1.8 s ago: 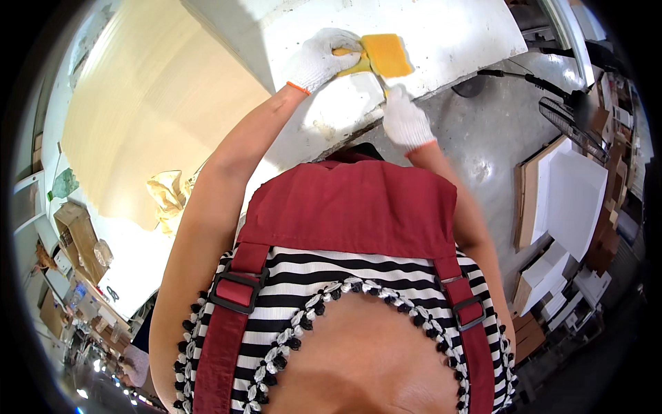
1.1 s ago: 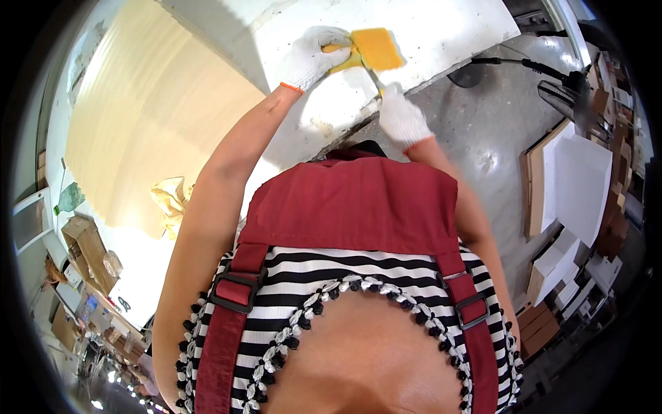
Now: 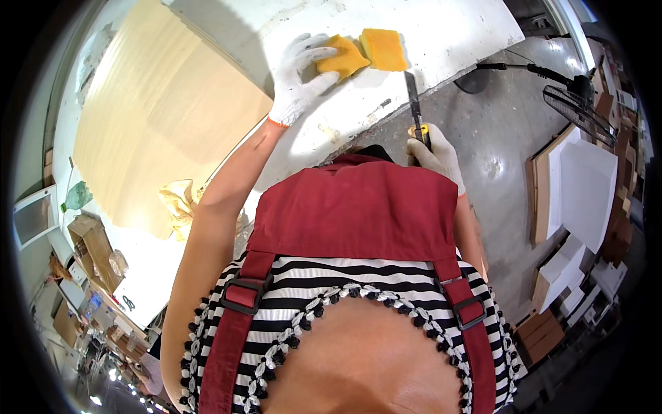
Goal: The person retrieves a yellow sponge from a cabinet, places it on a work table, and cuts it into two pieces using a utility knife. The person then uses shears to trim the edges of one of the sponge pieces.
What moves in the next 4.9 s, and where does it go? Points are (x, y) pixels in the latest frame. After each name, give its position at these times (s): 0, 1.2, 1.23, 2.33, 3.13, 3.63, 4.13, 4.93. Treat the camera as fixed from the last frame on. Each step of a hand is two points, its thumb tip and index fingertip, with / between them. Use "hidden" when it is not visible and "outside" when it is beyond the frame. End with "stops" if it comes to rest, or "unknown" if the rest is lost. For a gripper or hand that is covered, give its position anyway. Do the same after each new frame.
larger yellow sponge piece: (342, 58) (331, 87) (330, 86) (286, 26) (287, 47) (290, 40) (314, 54) (328, 69)
yellow and black utility knife: (419, 126) (413, 139) (411, 139) (411, 152) (413, 97) (417, 65) outside hidden
left hand: (339, 81)/(335, 56) (324, 103)/(304, 64) (325, 103)/(306, 64) (254, 40)/(285, 28) (260, 56)/(287, 49) (267, 50)/(289, 46) (289, 54)/(302, 46) (325, 83)/(301, 70)
right hand: (410, 142)/(416, 137) (420, 137)/(398, 145) (418, 139)/(397, 146) (405, 181)/(398, 150) (419, 117)/(398, 81) (423, 86)/(399, 49) outside unknown

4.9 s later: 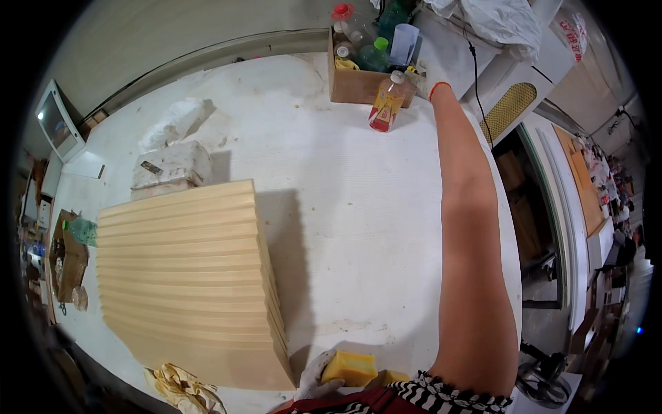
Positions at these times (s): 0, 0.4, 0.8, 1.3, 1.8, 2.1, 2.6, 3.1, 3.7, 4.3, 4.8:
larger yellow sponge piece: (350, 368) (352, 364) (348, 352) (328, 402) (250, 390) (250, 385) (250, 380) (239, 387) (245, 388) (273, 392) (303, 404)
smaller yellow sponge piece: (391, 379) (391, 379) (391, 379) (378, 383) (356, 404) (340, 407) (346, 401) (350, 382) (362, 384) (361, 402) outside
left hand: (341, 381)/(329, 353) (340, 377)/(330, 347) (337, 361)/(326, 334) outside/(306, 386) (254, 404)/(270, 394) (231, 393)/(248, 379) (231, 388)/(243, 370) (245, 409)/(221, 368) (230, 402)/(237, 368) outside/(252, 362) outside/(291, 380)
right hand: (414, 62)/(411, 60) (453, 192)/(446, 181) (427, 378)/(440, 348) (373, 387)/(398, 365) (386, 392)/(354, 386) (371, 390)/(336, 387) (379, 392)/(355, 371) (359, 371)/(369, 353) (376, 370)/(392, 345) (389, 373)/(375, 357) (374, 381)/(345, 369)

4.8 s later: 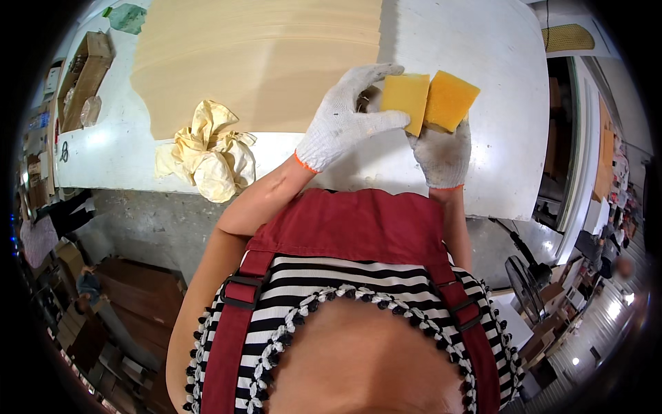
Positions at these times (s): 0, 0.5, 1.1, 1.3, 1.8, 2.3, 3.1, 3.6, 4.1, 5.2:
larger yellow sponge piece: (404, 102) (393, 104) (331, 64) (305, 49) (289, 73) (264, 107) (268, 101) (260, 66) (172, 167) (122, 159)
smaller yellow sponge piece: (450, 100) (445, 108) (464, 81) (482, 76) outside outside outside outside outside hidden
left hand: (405, 124)/(394, 77) (381, 90)/(383, 76) (317, 73)/(315, 52) (305, 66)/(278, 40) (286, 87)/(262, 62) (278, 80)/(256, 68) (284, 78)/(266, 69) (265, 96)/(216, 76) (163, 223)/(152, 171) (115, 185)/(111, 148)
right hand: (464, 111)/(439, 92) (461, 115)/(438, 98) (463, 103)/(483, 84) (492, 85)/(486, 75) outside outside outside (415, 80)/(399, 48) (188, 141)/(178, 140) (124, 162)/(127, 119)

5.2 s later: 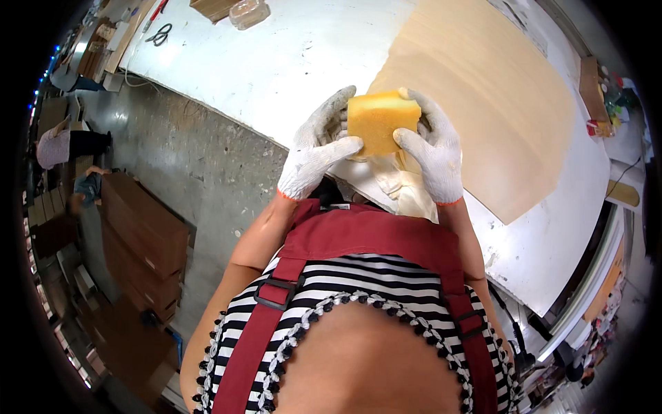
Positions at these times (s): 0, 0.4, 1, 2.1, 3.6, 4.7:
larger yellow sponge piece: (382, 123) (310, 81) (276, 91) (136, 127) (122, 120) (127, 116)
black-handled metal shears: (159, 35) (159, 35) (159, 35) (172, 32) (157, 74) (155, 71)
left hand: (364, 146)/(344, 88) (294, 116)/(282, 69) (262, 121)/(267, 68) (136, 139)/(137, 129) (126, 134)/(115, 113) (128, 132)/(122, 108)
right hand: (397, 134)/(410, 89) (319, 90)/(341, 55) (293, 67)/(305, 62) (175, 34)/(178, 28) (162, 96)/(158, 63) (160, 97)/(160, 57)

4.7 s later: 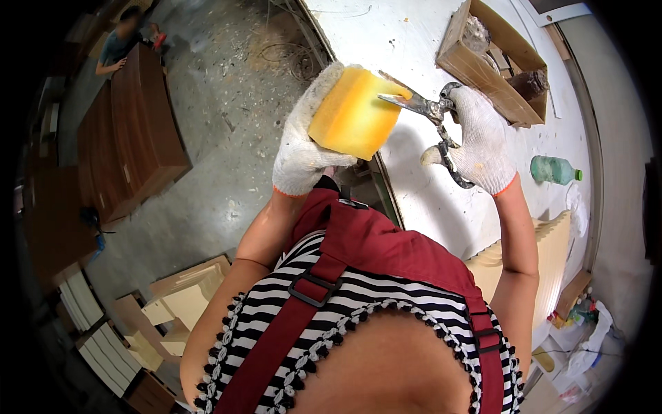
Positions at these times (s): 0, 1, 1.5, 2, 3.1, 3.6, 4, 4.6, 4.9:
larger yellow sponge piece: (358, 113) (352, 120) (351, 118) (346, 113) (347, 133) (339, 143) (328, 117) (295, 112) (295, 80)
black-handled metal shears: (432, 111) (424, 114) (425, 113) (429, 108) (407, 114) (439, 110) (419, 117) (375, 10) outside
left hand: (363, 161)/(337, 69) (353, 159)/(333, 80) (351, 158)/(336, 79) (321, 136)/(343, 112) (344, 158)/(341, 92) (314, 166)/(342, 109) (305, 136)/(321, 100) (286, 121)/(294, 108) (283, 91)/(292, 78)
right hand: (417, 156)/(447, 101) (410, 160)/(438, 104) (410, 147)/(442, 117) (416, 129)/(449, 119) (389, 167)/(420, 111) (416, 125)/(451, 127) (403, 148)/(411, 137) (367, 12)/(382, 21) outside

